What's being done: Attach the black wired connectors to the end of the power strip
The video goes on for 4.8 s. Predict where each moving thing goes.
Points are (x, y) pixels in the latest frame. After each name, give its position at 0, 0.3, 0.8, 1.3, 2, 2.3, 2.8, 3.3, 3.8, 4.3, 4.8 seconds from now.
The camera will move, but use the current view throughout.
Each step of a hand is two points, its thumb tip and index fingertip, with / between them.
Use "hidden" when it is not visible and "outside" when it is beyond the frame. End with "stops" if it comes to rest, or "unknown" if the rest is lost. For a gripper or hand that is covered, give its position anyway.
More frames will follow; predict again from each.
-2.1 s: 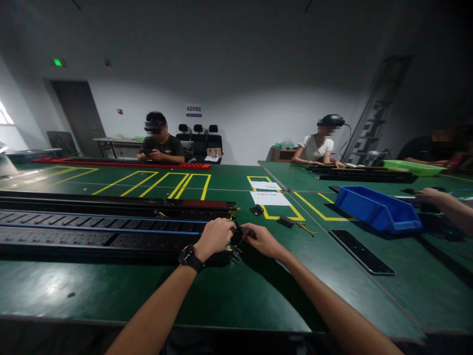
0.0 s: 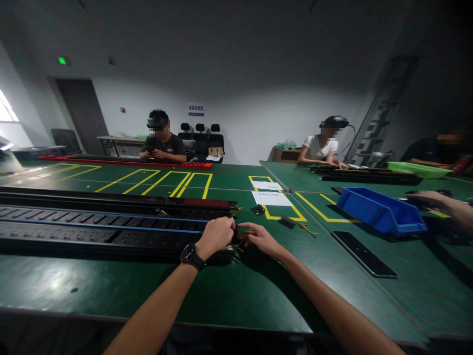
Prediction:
left hand: (229, 228)/(233, 231) (228, 228)/(234, 222) (229, 228)/(236, 223) (230, 227)/(236, 223) (230, 225)/(235, 219) (230, 225)/(235, 214) (229, 225)/(235, 213) (230, 226)/(235, 214) (230, 226)/(236, 215) (240, 230)/(242, 226) (233, 216)/(233, 217)
right hand: (248, 240)/(236, 227) (245, 239)/(237, 229) (247, 240)/(236, 231) (248, 241)/(237, 231) (296, 218)/(291, 214) (303, 225)/(299, 226) (302, 229)/(298, 228) (300, 226)/(294, 225) (278, 228)/(277, 231) (244, 228)/(246, 232) (248, 223)/(247, 224)

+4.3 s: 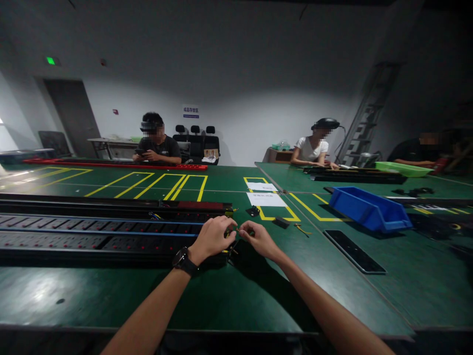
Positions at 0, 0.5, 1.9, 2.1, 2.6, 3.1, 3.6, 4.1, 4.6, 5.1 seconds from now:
left hand: (234, 232)/(236, 228) (227, 219)/(228, 219) (223, 215)/(223, 216) (223, 216)/(222, 215) (226, 215)/(225, 216) (230, 217)/(229, 216) (227, 215)/(225, 216) (230, 219)/(224, 217) stops
right hand: (238, 230)/(241, 234) (242, 225)/(241, 226) (240, 228)/(241, 236) (240, 229)/(240, 236) (240, 229)/(239, 236) (240, 228)/(238, 232) (239, 229)/(238, 234) (239, 229)/(237, 234) (239, 229)/(238, 235) (267, 222)/(268, 219)

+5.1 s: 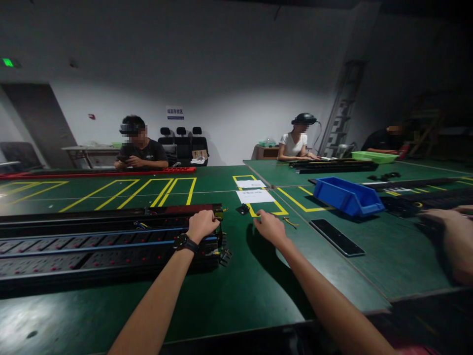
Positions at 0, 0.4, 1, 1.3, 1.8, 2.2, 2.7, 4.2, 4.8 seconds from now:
black wired connector: (270, 219) (269, 219) (256, 216) (242, 215) (221, 222) (221, 225) stops
right hand: (256, 220)/(257, 216) (270, 212)/(272, 216) (262, 214)/(260, 208) (247, 220)/(245, 216) (226, 227)/(221, 222) (225, 228)/(220, 220) (228, 231)/(219, 219) (230, 233)/(217, 219) (231, 234)/(217, 220)

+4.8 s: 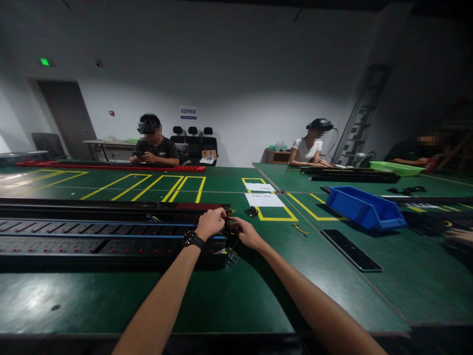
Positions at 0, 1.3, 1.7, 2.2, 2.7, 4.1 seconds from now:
right hand: (240, 234)/(226, 220) (239, 234)/(226, 218) (237, 234)/(225, 218) (237, 235)/(225, 219) (237, 234)/(226, 219) (290, 220)/(291, 219)

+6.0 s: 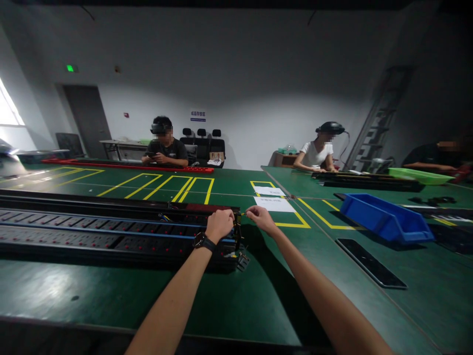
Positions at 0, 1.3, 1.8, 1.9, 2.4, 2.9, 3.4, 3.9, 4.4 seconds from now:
black wired connector: hidden (261, 214) (262, 212) (260, 211) (250, 212) (247, 215) stops
short yellow wire: (244, 213) (249, 219) (249, 219) (249, 219) (249, 219) hidden hidden hidden (252, 222)
right hand: (248, 213)/(247, 214) (265, 216)/(261, 209) (265, 216)/(264, 212) (263, 216)/(261, 211) (256, 215)/(253, 211) (252, 218)/(249, 213) (246, 217)/(245, 215) (246, 218)/(245, 215) (259, 224)/(257, 223)

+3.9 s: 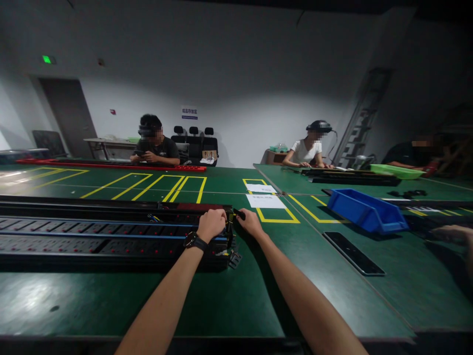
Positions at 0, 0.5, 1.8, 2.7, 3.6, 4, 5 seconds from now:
gray terminal block: (234, 259) (234, 259) (277, 226) stops
right hand: (238, 216)/(237, 213) (250, 222)/(249, 221) (284, 225)/(286, 228) (235, 257)/(226, 252) (231, 256)/(222, 254) (233, 251)/(225, 247) (243, 237)/(239, 222)

